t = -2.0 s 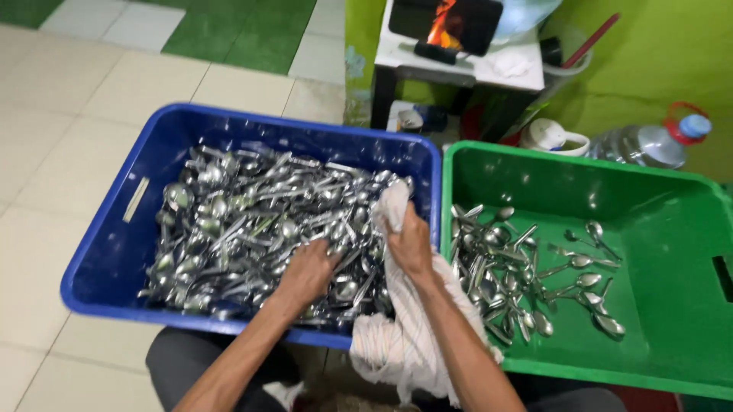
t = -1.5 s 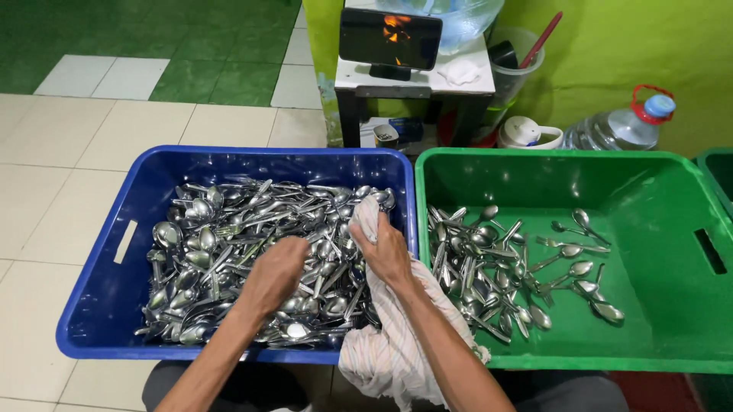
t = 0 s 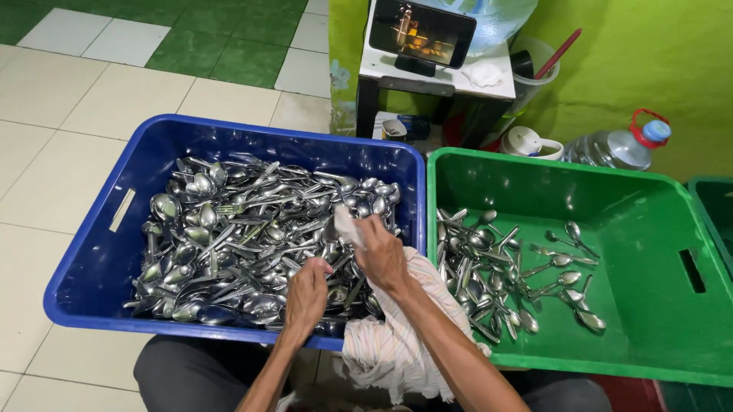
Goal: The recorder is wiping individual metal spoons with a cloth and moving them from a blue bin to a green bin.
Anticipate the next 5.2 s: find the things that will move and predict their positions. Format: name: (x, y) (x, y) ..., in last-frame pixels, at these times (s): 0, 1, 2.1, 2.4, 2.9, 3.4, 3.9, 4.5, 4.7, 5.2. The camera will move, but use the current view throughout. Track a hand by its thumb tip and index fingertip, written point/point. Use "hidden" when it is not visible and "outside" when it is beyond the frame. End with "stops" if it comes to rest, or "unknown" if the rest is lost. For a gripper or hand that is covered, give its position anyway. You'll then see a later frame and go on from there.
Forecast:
metal spoon: (328, 254) (339, 252) (331, 241) (334, 238) (337, 253) (337, 256) (345, 235) (323, 225) (326, 223) (340, 222)
left hand: (319, 265)/(330, 273) (329, 267)/(338, 280) (323, 260)/(337, 269) (321, 261)/(331, 271) (329, 265)/(334, 276) (335, 275)/(334, 278) (329, 266)/(333, 273) (315, 256)/(326, 262) (322, 253)/(334, 259) (342, 254)/(346, 267)
right hand: (356, 239)/(355, 225) (356, 236)/(353, 224) (372, 222)/(373, 215) (357, 235)/(353, 225) (353, 230)/(347, 220) (352, 243)/(349, 230) (374, 219)/(371, 209) (365, 229)/(363, 227) (357, 233)/(361, 233) (355, 244)/(348, 234)

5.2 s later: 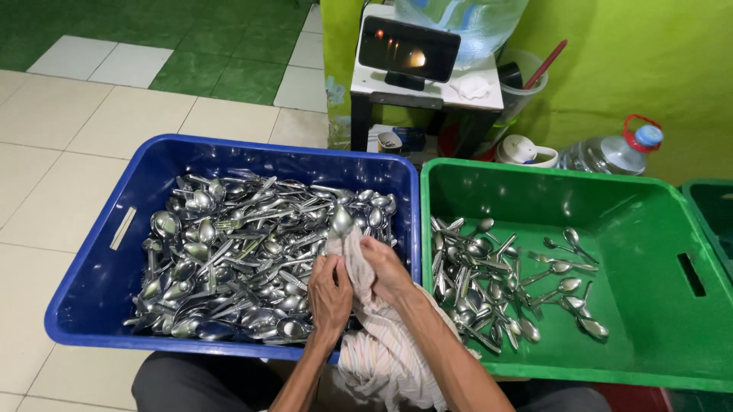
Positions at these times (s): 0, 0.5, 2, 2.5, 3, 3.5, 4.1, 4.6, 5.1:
metal spoon: (340, 229) (364, 220) (295, 227) (325, 233) (333, 247) (337, 245) (354, 248) (365, 251) (335, 244)
left hand: (342, 261)/(347, 273) (362, 271)/(367, 283) (301, 226)/(320, 228) (317, 257)/(327, 250) (328, 265)/(321, 246) (332, 268)/(322, 248) (366, 273)/(371, 279) (375, 285)/(375, 282) (331, 217)/(355, 226)
right hand: (355, 250)/(348, 242) (369, 230)/(357, 240) (334, 271)/(333, 292) (337, 249)/(335, 242) (360, 230)/(362, 227) (366, 222)/(367, 222) (373, 214)/(370, 231) (374, 217)/(372, 219) (333, 261)/(337, 267)

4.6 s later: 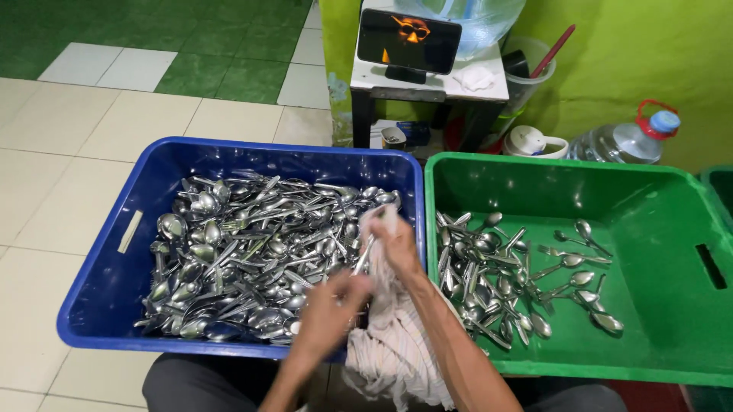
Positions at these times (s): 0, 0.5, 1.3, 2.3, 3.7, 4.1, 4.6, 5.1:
metal spoon: (364, 254) (334, 248) (328, 263) (310, 240) (344, 242) (329, 247) (295, 266) (322, 247)
left hand: (374, 289)/(374, 286) (328, 222)/(353, 229) (306, 218)/(344, 225) (290, 224)/(311, 230) (339, 256)/(346, 240) (336, 239)/(335, 225) (261, 231)/(278, 234) (308, 227)/(314, 232)
right hand: (372, 219)/(370, 221) (333, 265)/(337, 270) (329, 262)/(325, 254) (325, 275)/(324, 276) (366, 225)/(358, 230) (340, 245)/(338, 251) (322, 276)/(324, 283) (327, 271)/(326, 271)

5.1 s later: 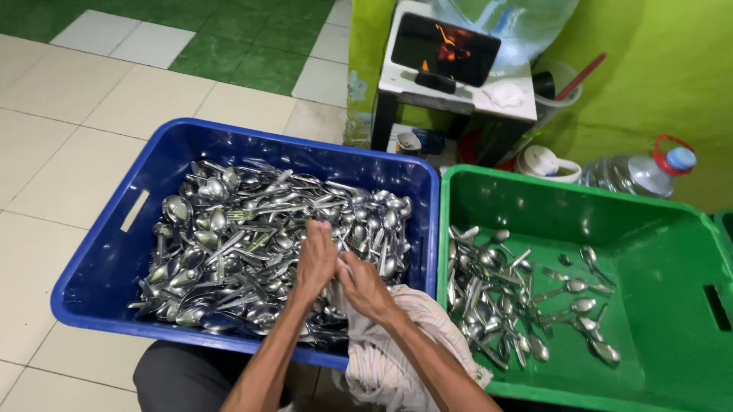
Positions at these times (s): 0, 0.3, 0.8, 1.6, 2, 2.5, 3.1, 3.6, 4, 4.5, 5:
white striped cloth: (392, 354) (393, 344) (401, 353) (388, 362) (390, 361) (395, 337) (396, 347) (398, 344) (400, 347) (390, 338) (459, 394)
metal spoon: (336, 247) (298, 253) (467, 242) hidden hidden hidden hidden hidden hidden hidden hidden
metal spoon: hidden hidden hidden hidden (377, 212) (332, 228) (355, 248) (353, 249) (344, 245) (323, 230) (384, 269)
left hand: (323, 226)/(328, 231) (272, 186)/(275, 189) (486, 259)/(479, 257) (382, 246)/(379, 251) (373, 226)/(372, 226) (320, 251)/(327, 263) (340, 262)/(347, 277) (340, 264)/(347, 279) (331, 262)/(340, 275) (355, 265)/(340, 275) (399, 362)/(393, 351)
right hand: (339, 273)/(337, 272) (328, 281)/(336, 284) (344, 282)/(340, 278) (349, 286)/(354, 280) (340, 302)/(344, 286) (387, 220)/(386, 221) (363, 236)/(364, 231) (368, 236)/(367, 234) (359, 244)/(361, 234) (371, 254)/(367, 241) (490, 379)/(501, 387)

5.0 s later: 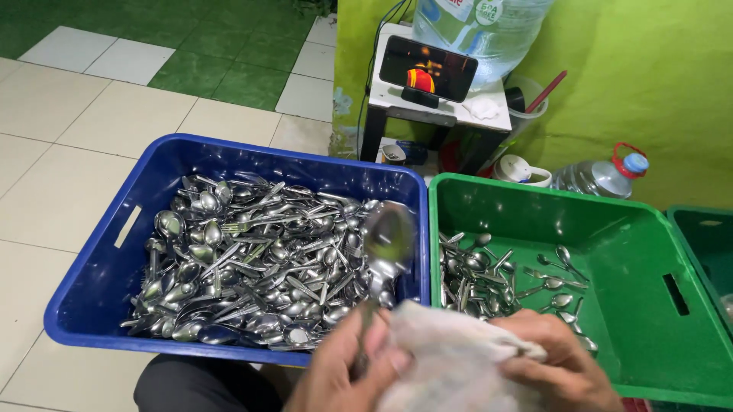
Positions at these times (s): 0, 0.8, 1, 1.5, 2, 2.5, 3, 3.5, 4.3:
white striped cloth: (456, 364) (392, 339) (386, 331) (376, 344) (376, 341) (375, 341) (375, 336) (380, 332) (384, 317)
metal spoon: (384, 257) (321, 220) (330, 237) (342, 259) (347, 254) (340, 259) (346, 264) (322, 240) (336, 200)
left hand: (402, 339)/(394, 332) (327, 249)/(336, 272) (321, 263)/(332, 277) (331, 275)/(335, 293) (325, 278)/(338, 288) (328, 274)/(337, 289) (336, 282)/(337, 292) (349, 273)/(343, 278) (339, 238)/(345, 248)
right hand: (482, 347)/(492, 357) (398, 247)/(388, 255) (382, 231)/(387, 224) (344, 254)/(350, 252) (365, 238)/(365, 231) (355, 246)/(347, 237) (362, 241)/(354, 232) (367, 247)/(377, 246) (428, 249)/(416, 255)

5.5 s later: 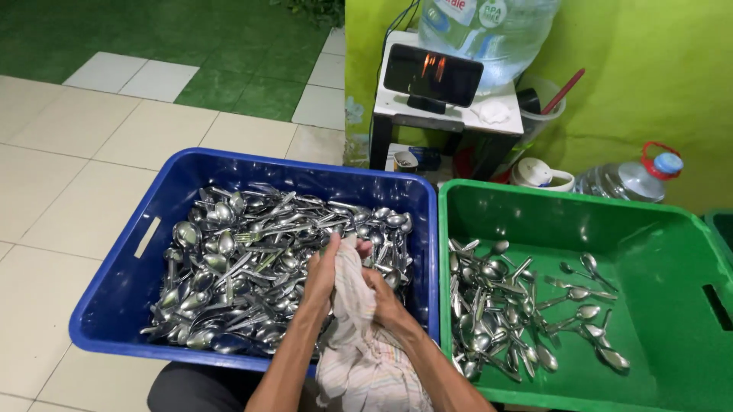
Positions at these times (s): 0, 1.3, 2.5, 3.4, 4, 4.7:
metal spoon: (340, 250) (335, 262) (304, 241) hidden hidden hidden
left hand: (336, 231)/(361, 240) (335, 228)/(359, 245) (279, 216)/(294, 206) (319, 243)/(346, 240) (340, 252)/(360, 247) (341, 254)/(337, 234)
right hand: (344, 298)/(340, 276) (341, 293)/(338, 302) (342, 298)/(334, 289) (337, 283)/(335, 270) (358, 244)/(359, 250) (350, 257)/(348, 257)

